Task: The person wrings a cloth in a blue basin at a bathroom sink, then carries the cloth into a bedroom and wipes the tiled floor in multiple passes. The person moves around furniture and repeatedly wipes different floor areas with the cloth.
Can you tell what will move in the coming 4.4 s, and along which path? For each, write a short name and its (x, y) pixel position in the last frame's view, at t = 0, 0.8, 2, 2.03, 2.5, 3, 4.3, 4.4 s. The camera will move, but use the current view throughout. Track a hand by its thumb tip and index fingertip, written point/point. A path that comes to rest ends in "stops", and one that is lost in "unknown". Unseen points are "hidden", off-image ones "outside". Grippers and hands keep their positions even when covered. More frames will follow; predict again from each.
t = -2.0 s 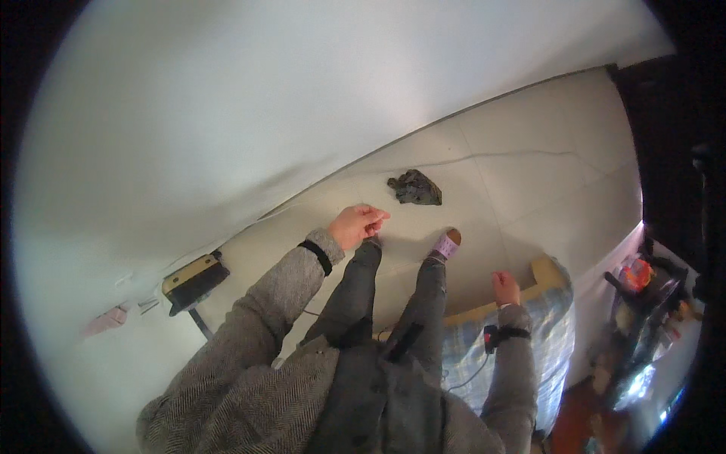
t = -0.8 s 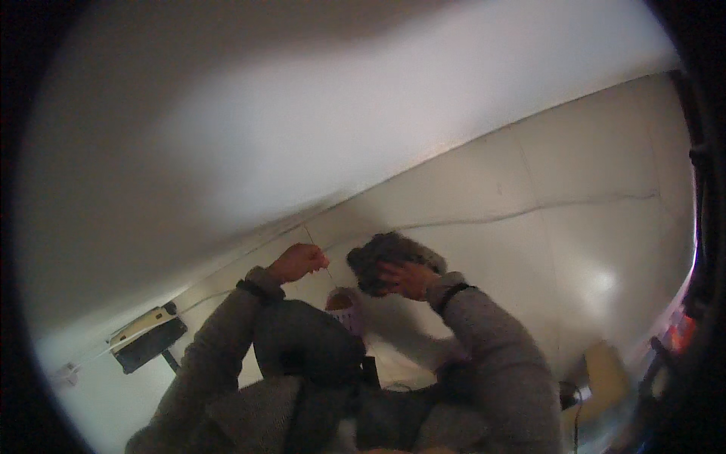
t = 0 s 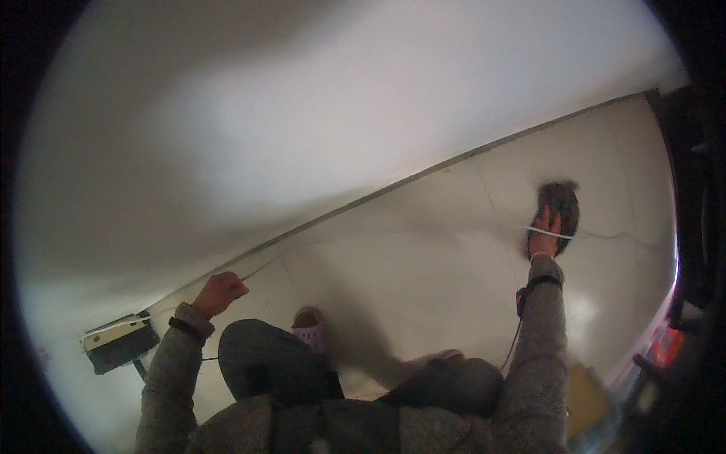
dark grey cleaning cloth: (556, 216) (477, 183) (570, 313) (562, 316) (571, 343) (553, 332) (513, 345) (523, 339)
thin white cable: (442, 229) (536, 238) (500, 288) (495, 289) (474, 330) (480, 297) (499, 192) (499, 192)
left hand: (246, 292)/(239, 290) (220, 302)/(213, 302) (221, 282)/(213, 283) (222, 281)/(213, 282) (223, 270)/(215, 270) (218, 276)/(212, 274) (268, 320)/(265, 324) (273, 320)/(271, 323)
right hand: (533, 222)/(541, 204) (461, 201)/(454, 189) (524, 317)/(539, 305) (510, 324)/(525, 310) (540, 349)/(549, 344) (517, 325)/(520, 327) (508, 338)/(524, 343) (516, 328)/(534, 330)

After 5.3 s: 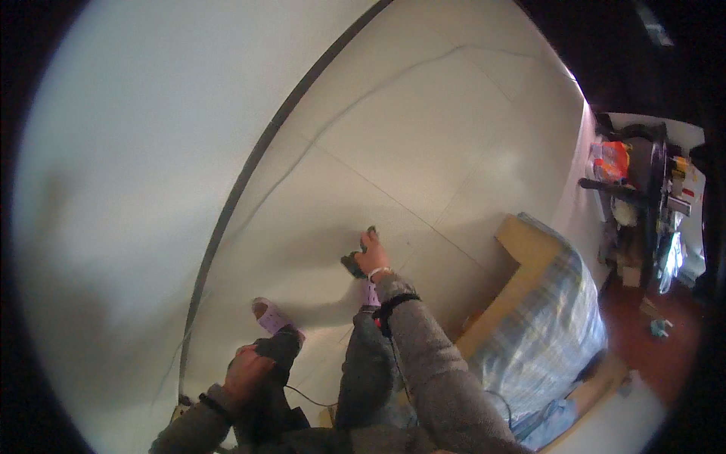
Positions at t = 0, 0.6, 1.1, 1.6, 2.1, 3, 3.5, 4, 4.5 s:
dark grey cleaning cloth: (360, 257) (375, 320) (472, 271) (484, 267) (519, 244) (595, 270) stops
left hand: (271, 369)/(273, 363) (222, 398)/(216, 394) (324, 86)/(308, 135) (641, 41)/(634, 46) (681, 96)/(676, 98) (686, 152)/(684, 150) (686, 199)/(684, 197) (676, 236)/(675, 234) (672, 238)/(673, 237)
right hand: (358, 254)/(366, 230) (478, 359)/(472, 339) (607, 322)/(596, 309) (626, 304)/(619, 299) (623, 278)/(605, 282) (587, 336)/(576, 331) (558, 350)/(547, 346) (550, 360)/(539, 356) (581, 360)/(579, 353)

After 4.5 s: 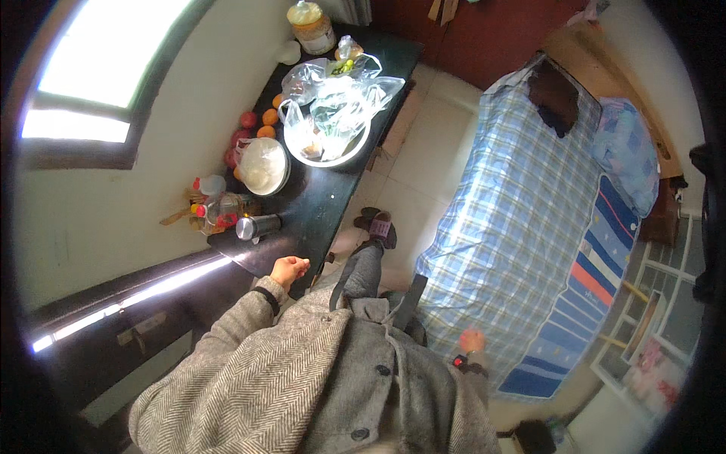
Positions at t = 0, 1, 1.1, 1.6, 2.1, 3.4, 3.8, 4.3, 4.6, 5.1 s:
dark grey cleaning cloth: (374, 226) (374, 226) (374, 226) (374, 226) (402, 205) (416, 204) (400, 219) (419, 156) (366, 225) (450, 137)
left hand: (308, 260)/(307, 266) (305, 289)/(306, 295) (305, 287)/(305, 294) (361, 237)/(358, 243) (359, 246)/(357, 250) (356, 237)/(355, 239) (352, 242)/(351, 245) stops
right hand: (470, 328)/(464, 325) (523, 253)/(519, 251) (518, 242)/(515, 241) (454, 212)/(454, 207) (414, 188)/(422, 176) (421, 202)/(426, 193) (406, 214)/(409, 204) (410, 156)/(420, 149) (355, 209)/(351, 201) (442, 144)/(448, 138)

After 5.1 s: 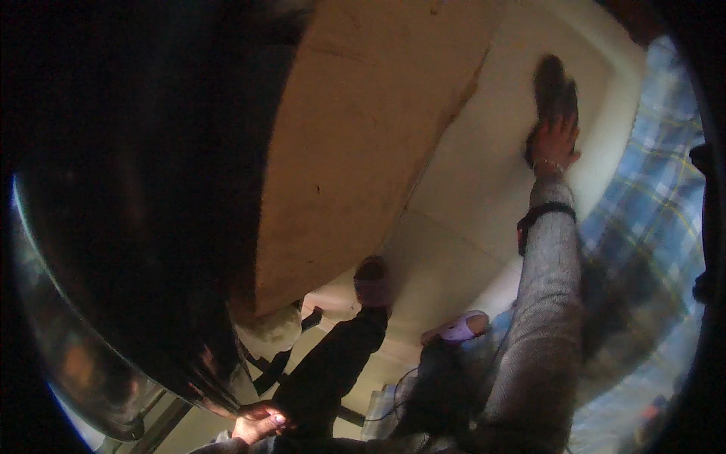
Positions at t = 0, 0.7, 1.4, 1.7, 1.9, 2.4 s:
dark grey cleaning cloth: (554, 108) (591, 194) (435, 280) (491, 240) (526, 133) (526, 133)
left hand: (277, 414)/(281, 419) (283, 415)/(284, 418) (305, 419)/(307, 422) (297, 437)/(299, 438) (284, 446)/(287, 446) outside
right hand: (538, 125)/(552, 111) (593, 175)/(599, 188) (441, 279)/(443, 262) (502, 239)/(487, 236) (539, 231)/(526, 224) (527, 406)/(526, 389)

